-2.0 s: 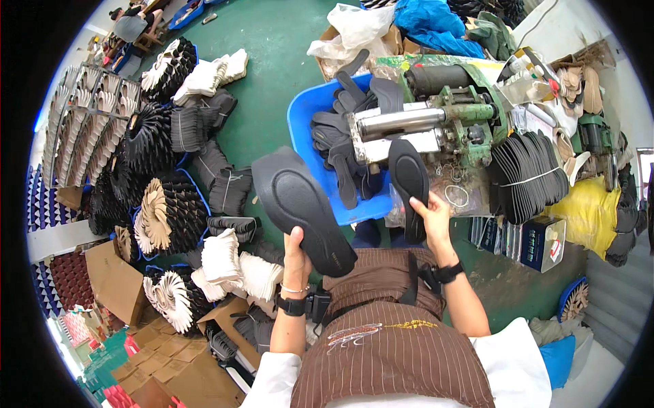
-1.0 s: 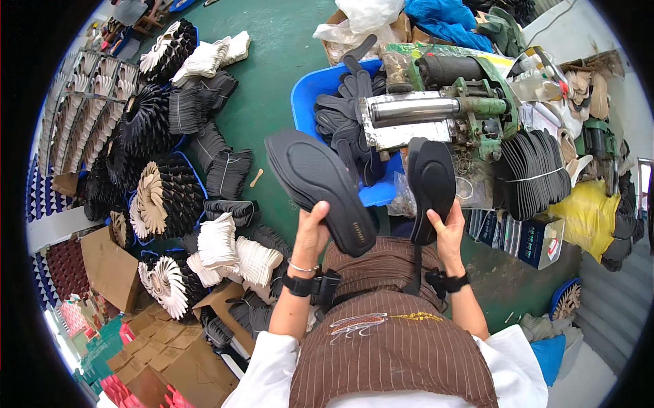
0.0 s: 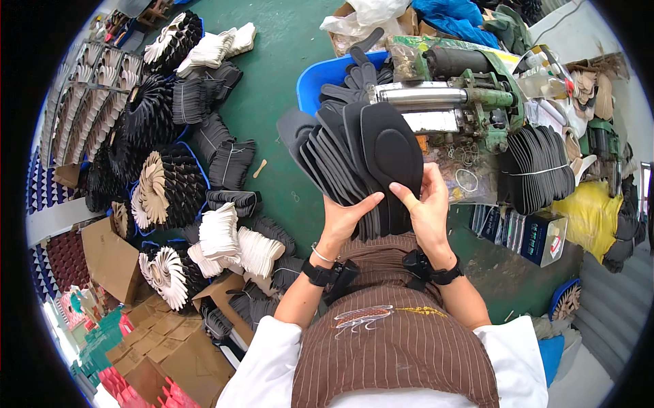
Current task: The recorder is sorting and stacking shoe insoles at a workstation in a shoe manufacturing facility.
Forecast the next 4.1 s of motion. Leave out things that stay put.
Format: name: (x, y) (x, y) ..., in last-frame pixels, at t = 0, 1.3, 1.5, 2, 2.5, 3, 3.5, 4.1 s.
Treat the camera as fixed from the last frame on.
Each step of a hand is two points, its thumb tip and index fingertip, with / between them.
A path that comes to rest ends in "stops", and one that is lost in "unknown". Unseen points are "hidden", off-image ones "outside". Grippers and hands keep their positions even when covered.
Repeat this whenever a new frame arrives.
stack of black insoles: (360, 163) (361, 184) (359, 179) (362, 181) (362, 177) (352, 181) (351, 178) (349, 171)
black insole: hidden (441, 153) (422, 99) hidden hidden hidden hidden hidden
black insole: hidden hidden hidden hidden hidden (422, 163) (431, 145) hidden
left hand: (378, 197)/(361, 171) (383, 206)/(372, 181) (389, 198)/(372, 173) (383, 196)/(372, 174) (379, 191)/(369, 169) (378, 195)/(371, 169) (376, 186)/(374, 174) (359, 176)/(354, 168)
right hand: (391, 188)/(403, 167) (440, 146)/(438, 143) (401, 174)/(397, 167) (408, 158)/(405, 157) (404, 175)/(406, 173) (426, 161)/(427, 163) (431, 143)/(429, 147) (415, 144)/(414, 145)

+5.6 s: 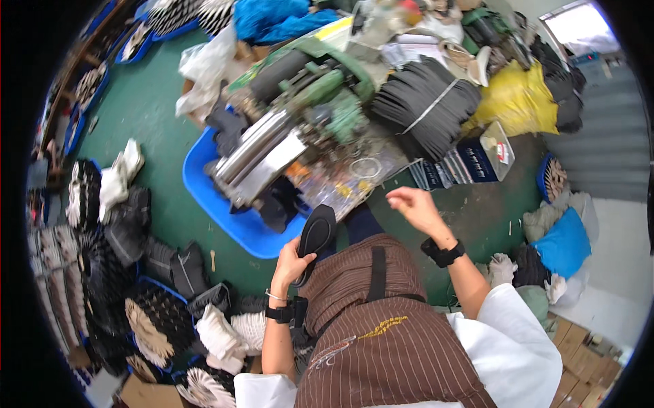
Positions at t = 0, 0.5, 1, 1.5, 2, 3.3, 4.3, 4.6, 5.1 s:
stack of black insoles: (315, 240) (339, 177) (352, 166) stops
stack of black insoles: hidden (447, 93) (447, 93) (447, 88) (448, 90) (234, 294) (236, 266) (242, 263) (257, 252)
black insole: hidden hidden hidden hidden hidden hidden (307, 190) (298, 202) hidden
left hand: (314, 254)/(309, 236) (343, 188)/(331, 180) (408, 141)/(407, 126) (436, 115)/(426, 91) (446, 93)/(408, 66) (239, 301)/(230, 279) (244, 266)/(231, 243) (245, 272)/(236, 251) (270, 261)/(258, 237)
right hand: (392, 200)/(390, 196) (441, 92)/(444, 82) (427, 100)/(427, 85) (424, 97)/(427, 76) (492, 84)/(479, 76) (293, 184)/(295, 171) (314, 198)/(317, 189) (305, 205)/(304, 193) (299, 187)/(302, 190)

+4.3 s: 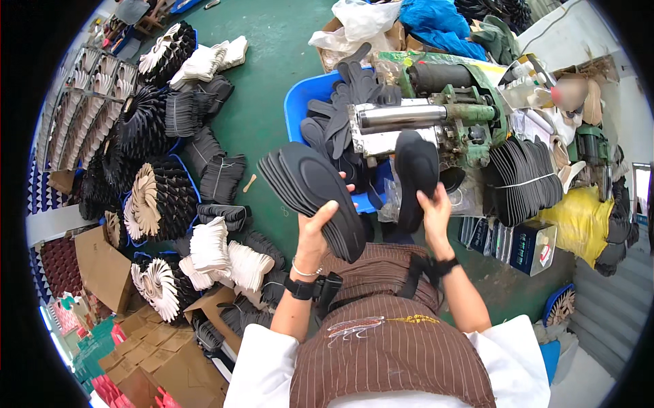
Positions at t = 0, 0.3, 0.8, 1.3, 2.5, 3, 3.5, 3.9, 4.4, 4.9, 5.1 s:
stack of black insoles: (315, 199) (318, 200) (338, 200) (338, 200) (346, 197) (354, 198) hidden hidden hidden hidden hidden
black insole: (415, 178) (401, 183) hidden hidden hidden hidden hidden hidden hidden hidden hidden
black insole: hidden hidden (412, 177) (412, 161) hidden hidden hidden hidden hidden hidden hidden
black insole: hidden hidden hidden hidden (407, 159) (399, 132) hidden hidden hidden hidden hidden
left hand: (339, 203)/(335, 176) (328, 209)/(327, 186) (362, 214)/(358, 188) (348, 205)/(352, 187) (356, 202)/(362, 188) (360, 194)/(366, 180) (379, 203)/(378, 184) (480, 220)/(483, 203) (527, 192)/(532, 168) (530, 194)/(532, 167) (516, 208)/(517, 183)
right hand: (416, 189)/(423, 183) (406, 189)/(410, 179) (414, 172)/(413, 176) (412, 158)/(413, 163) (417, 160)/(415, 159) (392, 178)/(391, 177) (404, 202)/(402, 208) (540, 180)/(542, 178) (523, 172)/(521, 167) (572, 153)/(574, 149) (578, 162)/(578, 146)

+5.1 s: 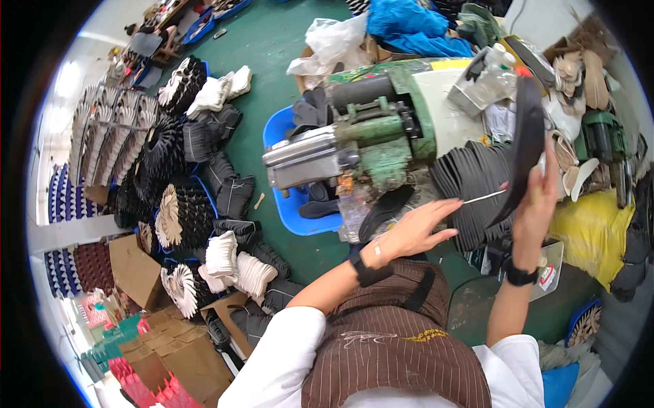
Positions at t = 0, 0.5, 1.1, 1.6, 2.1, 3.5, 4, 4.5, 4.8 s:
black insole: (524, 151) (326, 218) (319, 220) (324, 174) (313, 143) hidden hidden hidden hidden
gray insole: hidden hidden hidden hidden hidden (269, 60) (311, 66) (324, 66) (285, 86)
left hand: (452, 232)/(457, 201) (289, 255)/(287, 240) (285, 261)/(283, 246) (282, 258)/(280, 242) (265, 269)/(264, 253) unknown
right hand: (535, 165)/(541, 139) (347, 226)/(349, 202) (339, 227)/(338, 206) (334, 187)/(335, 179) (323, 206)/(324, 205) (266, 109)/(268, 110) (326, 83)/(330, 79) (329, 83)/(339, 74) (284, 102)/(295, 100)

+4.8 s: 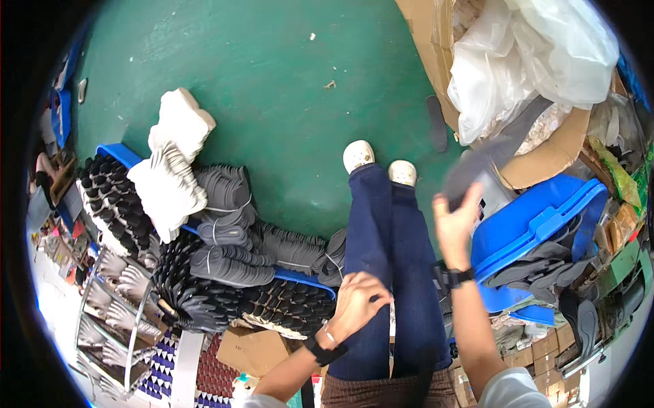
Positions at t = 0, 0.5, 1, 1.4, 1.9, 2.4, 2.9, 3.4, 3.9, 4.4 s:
gray insole: (465, 175) (452, 138) (433, 130) (406, 162) (532, 295) hidden hidden hidden hidden hidden
gray insole: (437, 123) (437, 123) (419, 116) (387, 164) hidden hidden hidden hidden hidden hidden
black insole with gold lettering: (587, 324) (587, 324) (587, 324) (587, 324) (587, 324) (586, 323) (553, 308) (569, 331) (567, 325) hidden
left hand: (392, 300)/(388, 299) (377, 283)/(378, 275) (373, 278)/(374, 271) (376, 288)/(373, 287) (500, 274)/(522, 242) (534, 278)/(548, 249) (510, 274)/(541, 257) (503, 289)/(530, 280) (488, 247)/(496, 232) (499, 232)/(502, 216)
right hand: (447, 191)/(471, 175) (430, 141)/(448, 149) (403, 129)/(420, 138) (387, 187)/(390, 180) (511, 308)/(530, 310) (575, 319)/(575, 316) (511, 311)/(525, 305) (558, 331)/(560, 322) (555, 323)/(562, 314) (535, 306)/(534, 305)

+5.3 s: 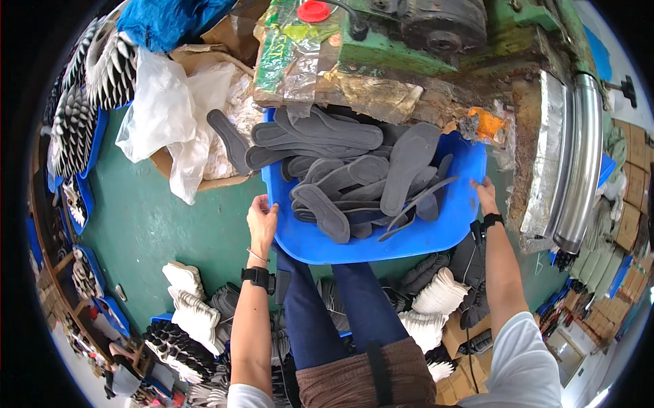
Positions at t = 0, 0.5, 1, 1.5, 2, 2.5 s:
blue plastic tub of insoles: (371, 184) (365, 222) (349, 309) (432, 297) (491, 272) (500, 193)
left hand: (279, 200)/(272, 195) (262, 260)/(254, 271) (239, 354)/(234, 352) (323, 340)/(319, 330) (478, 250)/(480, 251) (524, 148)/(524, 134)
right hand: (483, 181)/(493, 177) (488, 215)/(487, 214) (465, 291)/(464, 286) (480, 314)/(479, 308) (484, 333)/(481, 322) (497, 268)/(496, 263)

